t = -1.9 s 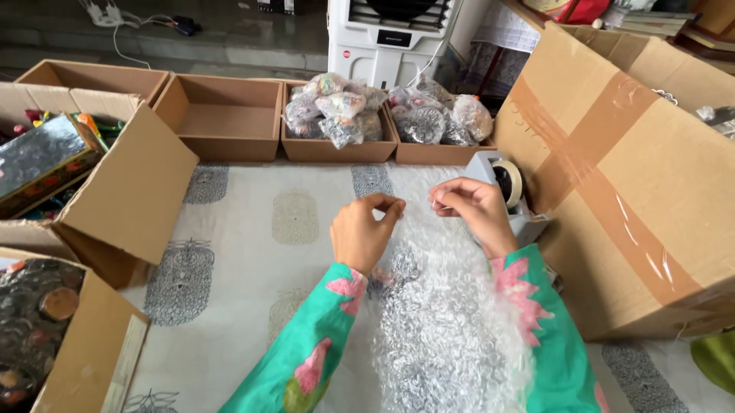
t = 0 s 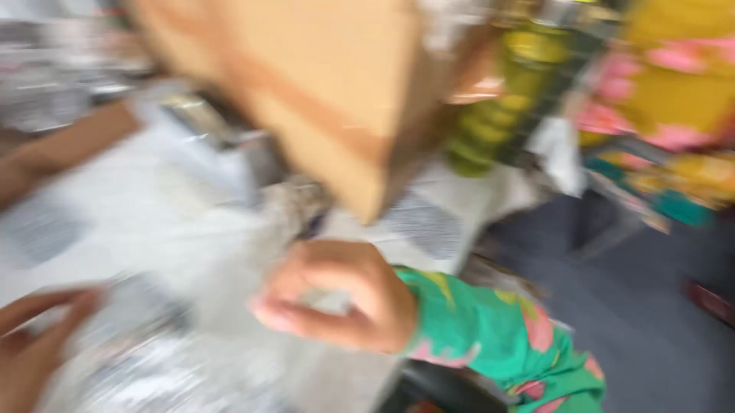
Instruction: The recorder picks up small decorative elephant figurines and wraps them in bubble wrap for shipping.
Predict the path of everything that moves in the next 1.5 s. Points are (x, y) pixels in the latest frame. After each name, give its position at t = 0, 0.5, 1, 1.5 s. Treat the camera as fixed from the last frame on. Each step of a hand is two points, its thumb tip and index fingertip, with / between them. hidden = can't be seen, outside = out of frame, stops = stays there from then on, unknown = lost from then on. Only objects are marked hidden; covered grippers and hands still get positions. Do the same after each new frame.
clear bubble wrap sheet: (144, 367) (183, 393) (158, 342) (119, 361)
left hand: (97, 301)/(79, 305) (2, 298)/(11, 284) (1, 315)/(17, 305) outside
right hand: (276, 316)/(272, 298) (50, 279)/(39, 269) (28, 218)/(33, 215) (85, 232)/(94, 238)

